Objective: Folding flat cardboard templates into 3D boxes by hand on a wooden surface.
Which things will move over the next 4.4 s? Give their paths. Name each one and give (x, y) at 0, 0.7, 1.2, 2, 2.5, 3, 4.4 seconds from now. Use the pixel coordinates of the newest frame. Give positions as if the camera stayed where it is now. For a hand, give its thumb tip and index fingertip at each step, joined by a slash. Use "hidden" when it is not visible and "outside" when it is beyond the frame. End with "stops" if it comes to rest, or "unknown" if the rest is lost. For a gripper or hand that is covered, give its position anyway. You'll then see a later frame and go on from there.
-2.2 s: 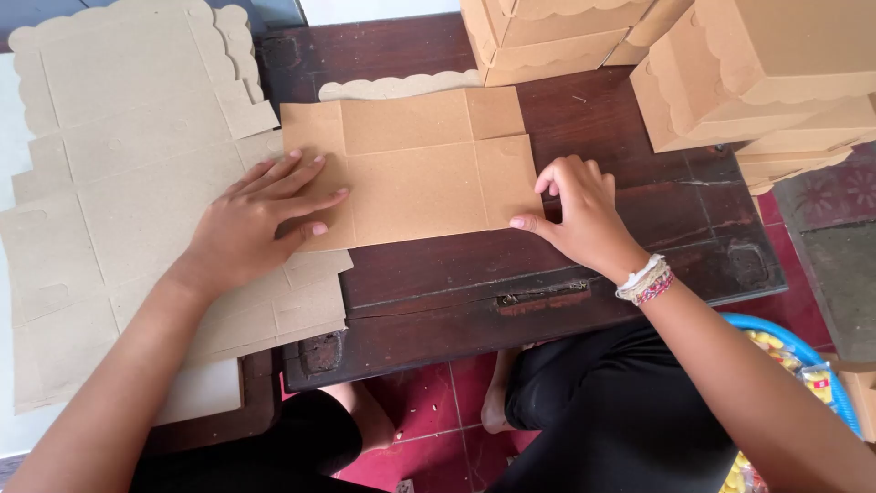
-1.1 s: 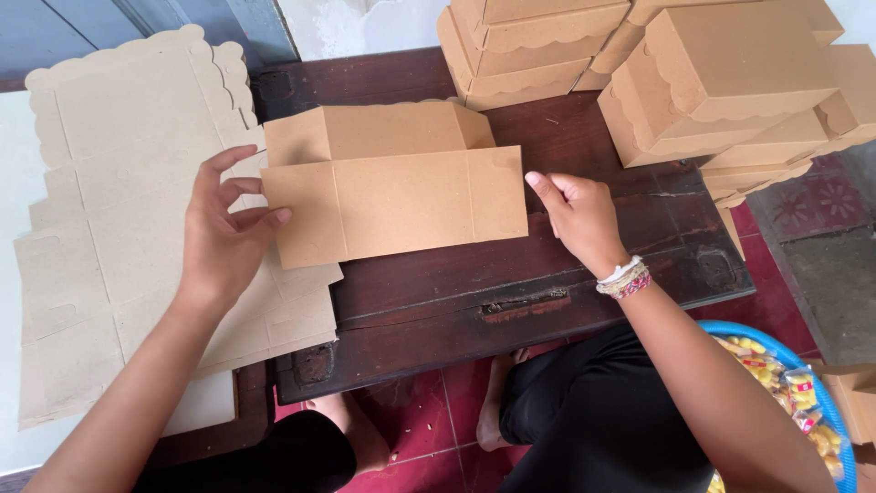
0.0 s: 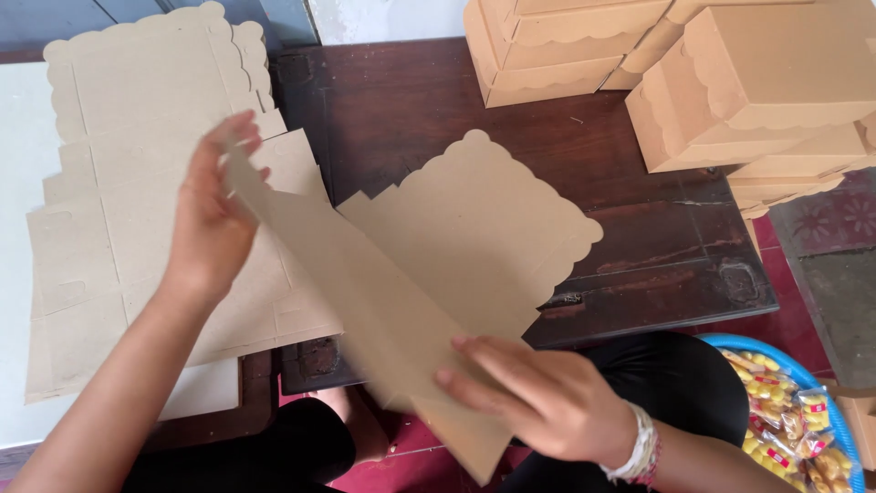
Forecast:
scalloped cardboard box template: (418, 281) (495, 265) (500, 264) (493, 244) (492, 243) stops
left hand: (268, 195)/(253, 121) (412, 382)/(422, 333) (398, 357)/(423, 281) (397, 348)/(417, 271) (395, 349)/(412, 258) (395, 351)/(409, 249) (391, 339)/(439, 306)
right hand: (499, 385)/(472, 356) (470, 357)/(438, 341) (481, 393)/(446, 334) (484, 327)/(464, 325) (469, 304)/(481, 285) (462, 280)/(483, 262) (486, 312)/(502, 253)

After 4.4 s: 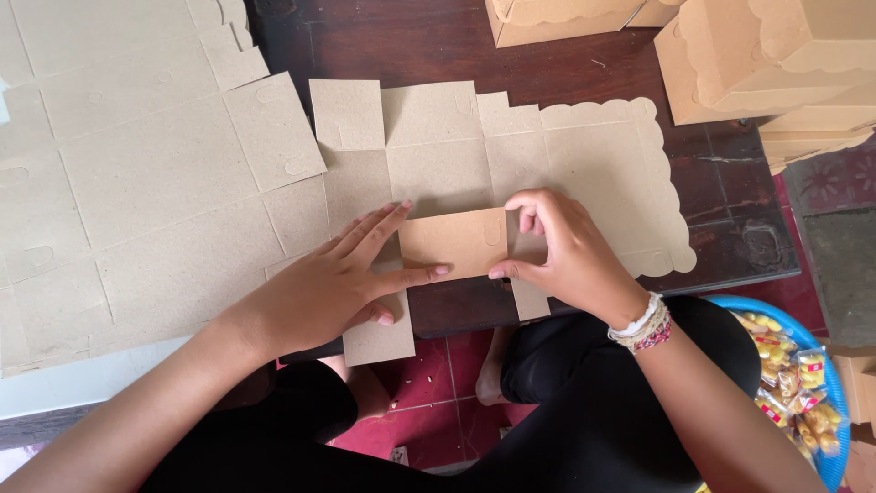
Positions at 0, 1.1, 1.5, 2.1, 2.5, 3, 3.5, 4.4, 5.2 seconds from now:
left hand: (391, 306)/(442, 272) (392, 302)/(446, 269) (384, 307)/(436, 255) (390, 313)/(422, 249) (393, 314)/(424, 249) (392, 310)/(423, 249) (393, 315)/(398, 219) (373, 359)/(402, 218) (360, 268)/(393, 222)
right hand: (492, 277)/(511, 213) (472, 271)/(496, 217) (452, 278)/(480, 208) (424, 285)/(449, 208) (408, 286)/(429, 216) (379, 286)/(404, 213) (411, 287)/(424, 201) (462, 285)/(454, 188) (478, 287)/(461, 186)

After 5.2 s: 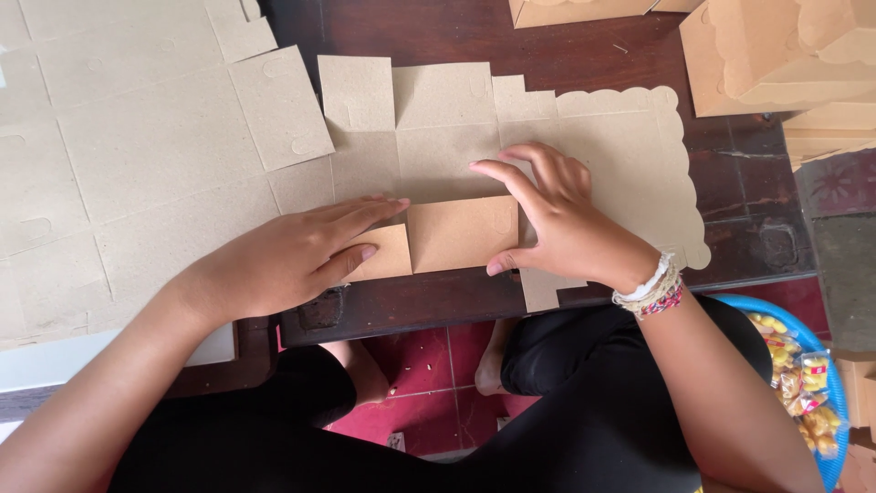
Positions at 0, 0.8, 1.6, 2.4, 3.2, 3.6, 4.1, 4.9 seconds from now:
scalloped cardboard box template: (511, 186) (513, 186) (511, 186) (515, 189) (516, 191) (523, 192) (447, 182) (441, 240)
left hand: (369, 252)/(405, 205) (373, 256)/(403, 206) (377, 251)/(392, 245) (372, 247)/(394, 206) (379, 247)/(381, 241) (378, 278)/(389, 257) (226, 168)/(264, 154) (200, 161)/(199, 159)
right hand: (488, 276)/(475, 170) (412, 275)/(418, 193) (409, 272)/(417, 188) (453, 264)/(468, 160) (488, 262)/(498, 174) (521, 241)/(513, 200) (581, 217)/(571, 198) (585, 188)/(563, 141)

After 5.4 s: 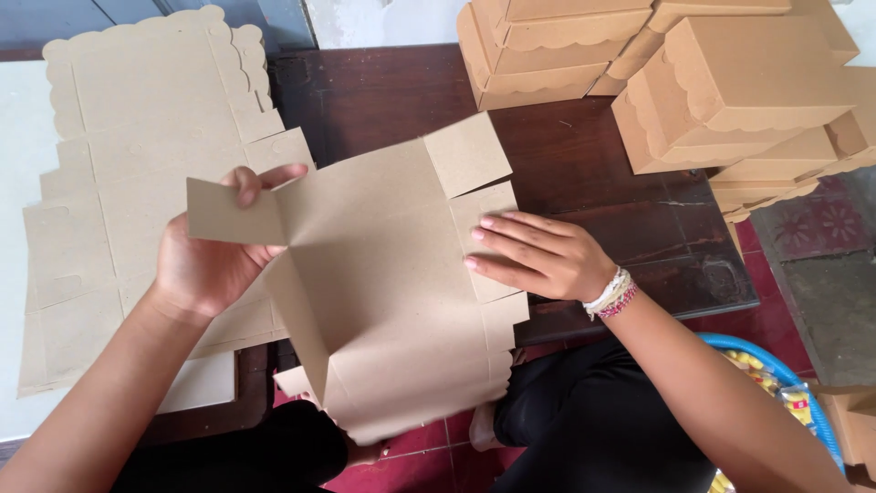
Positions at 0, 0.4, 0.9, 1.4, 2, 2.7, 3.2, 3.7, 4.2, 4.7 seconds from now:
scalloped cardboard box template: (394, 294) (420, 303) (434, 250) (366, 253) (373, 249) (380, 246) (378, 246) (380, 244) (376, 244) (370, 244)
left hand: (241, 206)/(249, 201) (296, 216)/(342, 220) (267, 216)/(308, 196) (165, 171)/(152, 112) (413, 359)/(424, 286) (408, 358)/(425, 267) (407, 355)/(424, 266) (420, 356)/(428, 282) (425, 313)/(422, 286) (413, 289)/(408, 270)
right hand: (480, 254)/(466, 258) (522, 254)/(506, 245) (581, 223)/(562, 217) (489, 299)/(465, 291) (463, 326)/(437, 315) (496, 338)/(493, 327) (510, 322)/(496, 305) (506, 317)/(493, 297) (507, 293)/(503, 289) (492, 285)/(500, 281)

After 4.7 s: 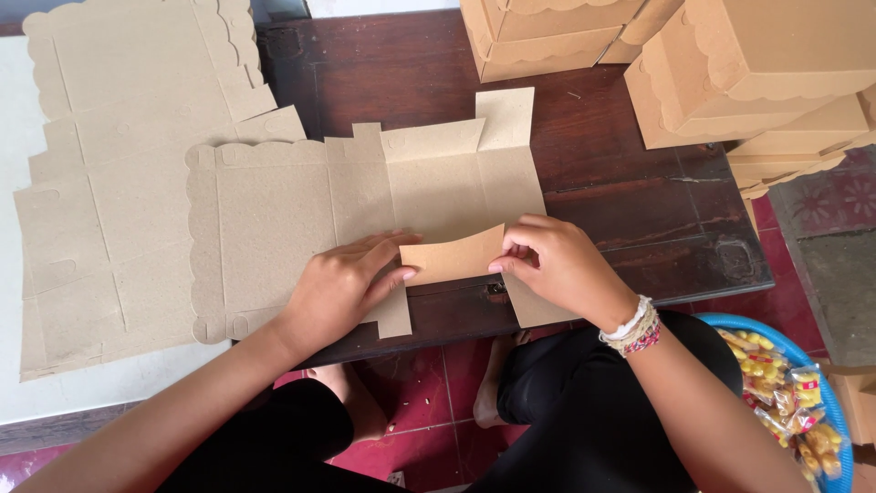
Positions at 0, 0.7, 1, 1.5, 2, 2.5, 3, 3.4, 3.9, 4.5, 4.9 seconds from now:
left hand: (416, 270)/(411, 250) (405, 258)/(392, 260) (407, 256)/(393, 257) (411, 256)/(394, 256) (411, 256)/(394, 255) (413, 258)/(394, 254) (415, 260)/(397, 251) (409, 256)/(409, 218) (398, 254)/(411, 216) (400, 252)/(418, 215) (400, 249)/(420, 210)
right hand: (499, 265)/(506, 261) (497, 265)/(509, 263) (499, 265)/(507, 263) (501, 265)/(509, 257) (472, 271)/(504, 259) (480, 272)/(512, 262) (462, 275)/(496, 260) (446, 282)/(489, 262) (432, 278)/(476, 256) (416, 271)/(461, 247) (417, 270)/(464, 246)

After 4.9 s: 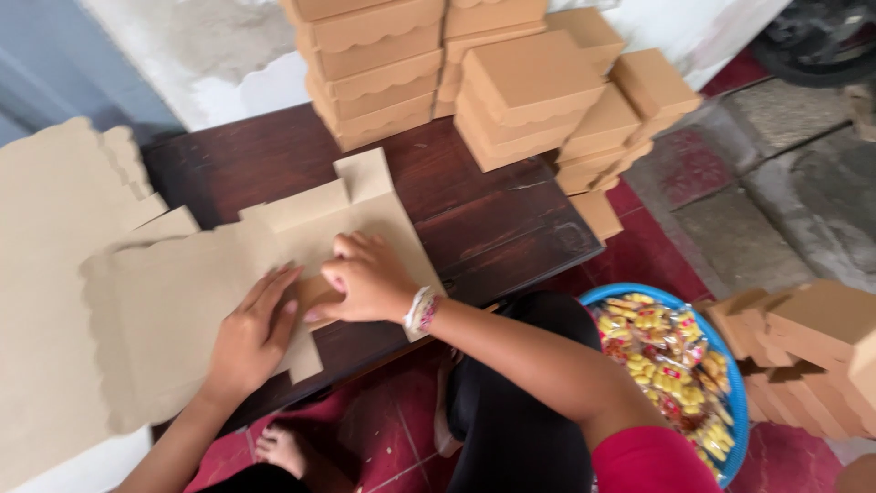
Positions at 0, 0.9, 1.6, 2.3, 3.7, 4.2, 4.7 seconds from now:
scalloped cardboard box template: (260, 294) (258, 300) (261, 299) (266, 294) (258, 285) (261, 289) (278, 279)
left hand: (292, 305)/(302, 269) (291, 303)/(304, 273) (288, 306)/(300, 277) (293, 308)/(297, 279) (280, 309)/(287, 281) (291, 383)/(272, 302) (257, 369)/(275, 325)
right hand: (312, 319)/(349, 288) (314, 317)/(347, 291) (314, 320)/(346, 291) (350, 308)/(377, 283) (384, 297)/(392, 269) (383, 286)/(366, 253) (392, 323)/(373, 315)

